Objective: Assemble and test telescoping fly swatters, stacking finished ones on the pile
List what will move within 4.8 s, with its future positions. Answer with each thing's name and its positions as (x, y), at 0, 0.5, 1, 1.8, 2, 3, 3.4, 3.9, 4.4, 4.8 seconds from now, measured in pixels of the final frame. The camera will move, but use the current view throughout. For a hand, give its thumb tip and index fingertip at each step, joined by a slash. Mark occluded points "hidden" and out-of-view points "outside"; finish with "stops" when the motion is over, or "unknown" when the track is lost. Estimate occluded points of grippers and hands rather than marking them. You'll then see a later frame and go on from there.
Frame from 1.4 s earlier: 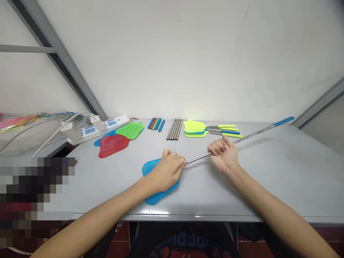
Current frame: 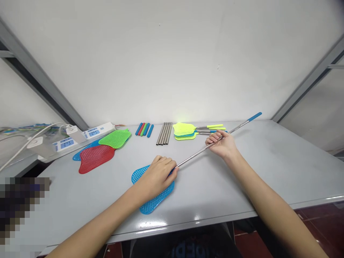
blue telescoping fly swatter: (200, 151) (200, 152) (198, 151) (193, 149) (193, 151) (197, 153) (197, 153) (197, 153) (194, 154) (194, 154)
left hand: (179, 170)/(174, 175) (179, 170)/(175, 175) (174, 166)/(171, 172) (164, 161)/(161, 168) (166, 164)/(161, 172) (170, 167)/(167, 176) (170, 167)/(166, 175) (173, 166)/(170, 175) (174, 165)/(173, 170) (174, 165)/(172, 170)
right hand: (216, 131)/(221, 137) (218, 134)/(223, 135) (222, 133)/(225, 131) (216, 137)/(219, 133) (217, 137)/(220, 135) (223, 137)/(226, 138) (219, 140)/(221, 141) (217, 138)/(220, 139) (217, 138)/(213, 135) (217, 138)/(216, 137)

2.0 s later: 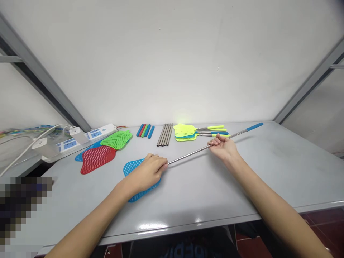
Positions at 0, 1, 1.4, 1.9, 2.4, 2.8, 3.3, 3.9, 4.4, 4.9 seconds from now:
left hand: (167, 166)/(162, 173) (171, 169)/(168, 178) (170, 168)/(167, 176) (174, 167)/(170, 176) (175, 166)/(174, 171) (174, 166)/(173, 171) (174, 166)/(172, 173) (173, 166)/(166, 174) (171, 166)/(165, 176) (172, 166)/(163, 177)
right hand: (218, 138)/(221, 136) (224, 138)/(227, 140) (220, 141)/(222, 142) (218, 139)/(221, 140) (218, 139)/(214, 136) (218, 139)/(217, 138) (216, 140)/(218, 140) (217, 141)/(221, 142) (217, 141)/(220, 143) (219, 141)/(223, 146)

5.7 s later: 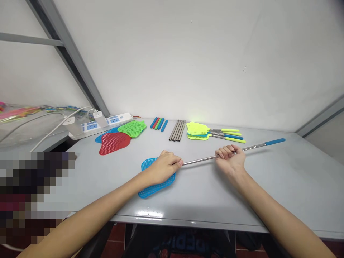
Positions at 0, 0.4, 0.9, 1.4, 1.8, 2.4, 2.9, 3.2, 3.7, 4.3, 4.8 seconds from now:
blue telescoping fly swatter: (206, 159) (207, 160) (206, 159) (204, 160) (203, 156) (205, 152) (206, 151) (205, 151) (204, 151) stops
left hand: (184, 161)/(175, 171) (186, 165)/(177, 174) (189, 168)/(180, 174) (188, 167)/(182, 172) (186, 162)/(179, 168) (183, 158)/(178, 162) (184, 158)/(182, 159) (182, 157)/(182, 158) (181, 156)/(180, 157) (179, 155)/(180, 157) (174, 153)/(179, 154)
right hand: (230, 146)/(233, 153) (228, 147)/(231, 153) (227, 146)/(230, 150) (225, 146)/(228, 151) (226, 144)/(228, 147) (238, 141)/(237, 140) (238, 140)/(238, 140) (238, 141)/(238, 140) (241, 142)/(240, 140) (237, 143)/(237, 142) (231, 145)/(231, 142)

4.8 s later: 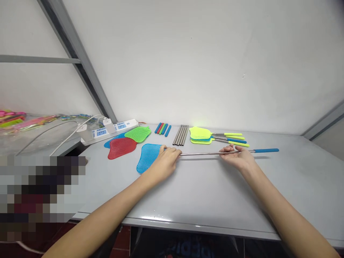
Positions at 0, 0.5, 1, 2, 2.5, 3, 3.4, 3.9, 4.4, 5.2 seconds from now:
blue telescoping fly swatter: (205, 153) (204, 155) (204, 155) (203, 160) (204, 160) (202, 161) (199, 162) stops
left hand: (178, 157)/(183, 158) (180, 157)/(182, 159) (180, 158)/(184, 160) (182, 163)/(186, 168) (184, 163)/(186, 170) (185, 164)/(186, 172) (183, 163)/(184, 172) (185, 164)/(186, 173) (188, 163)/(187, 171) (190, 164)/(187, 170)
right hand: (234, 148)/(234, 146) (230, 149)/(232, 148) (230, 149)/(234, 149) (232, 150)/(238, 158) (235, 146)/(240, 156) (232, 145)/(236, 157) (227, 148)/(231, 159) (224, 148)/(229, 159) (225, 147)/(230, 155) (222, 149)/(227, 156)

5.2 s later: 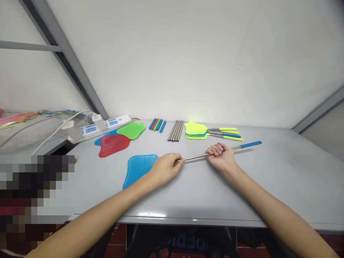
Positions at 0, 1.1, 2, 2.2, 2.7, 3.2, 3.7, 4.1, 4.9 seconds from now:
blue telescoping fly swatter: (192, 158) (189, 153) (186, 159) (185, 159) (186, 158) (184, 157) (179, 150) (184, 152) (185, 154)
left hand: (185, 160)/(182, 166) (183, 156)/(180, 162) (180, 160)/(174, 169) (180, 160)/(173, 169) (179, 158)/(173, 167) (185, 158)/(175, 167) (181, 153)/(166, 160) stops
right hand: (217, 144)/(222, 151) (227, 139)/(233, 142) (228, 139)/(231, 147) (226, 139)/(229, 148) (224, 140)/(227, 147) (220, 140)/(224, 146) (210, 142)/(208, 142) (201, 148)/(203, 164) (199, 151)/(195, 165)

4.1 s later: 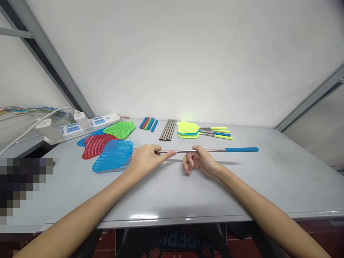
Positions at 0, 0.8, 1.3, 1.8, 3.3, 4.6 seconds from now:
blue telescoping fly swatter: (175, 151) (176, 153) (175, 154) (175, 156) (179, 154) (182, 157)
left hand: (173, 152)/(155, 160) (172, 153)/(156, 161) (171, 154)/(159, 162) (173, 155)/(160, 164) (174, 155)/(159, 160) (176, 157)/(163, 164)
right hand: (193, 147)/(194, 163) (190, 151)/(186, 165) (190, 151)/(184, 166) (188, 153)/(183, 169) (190, 150)/(189, 169) (188, 152)/(184, 172)

